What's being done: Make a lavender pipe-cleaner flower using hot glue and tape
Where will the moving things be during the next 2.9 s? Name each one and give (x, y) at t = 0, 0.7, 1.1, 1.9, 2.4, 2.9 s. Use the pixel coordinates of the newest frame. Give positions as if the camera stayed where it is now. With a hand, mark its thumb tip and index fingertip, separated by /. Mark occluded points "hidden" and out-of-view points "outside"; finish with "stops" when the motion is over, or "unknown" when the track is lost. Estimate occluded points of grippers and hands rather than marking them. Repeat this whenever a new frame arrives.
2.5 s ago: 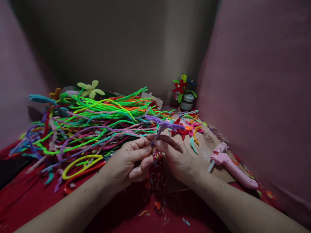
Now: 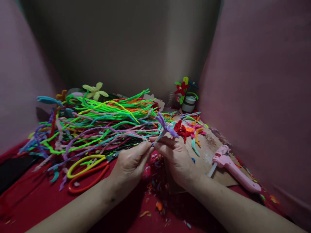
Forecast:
left hand: (152, 152)/(158, 149) (155, 148)/(158, 158) (155, 152)/(159, 149) (155, 147)/(156, 152) (156, 156)/(158, 152) (151, 153)/(156, 155)
right hand: (157, 145)/(151, 137) (156, 146)/(155, 141) (158, 143)/(157, 139) (156, 147)/(151, 141) (158, 144)/(156, 142) (156, 145)/(154, 141)

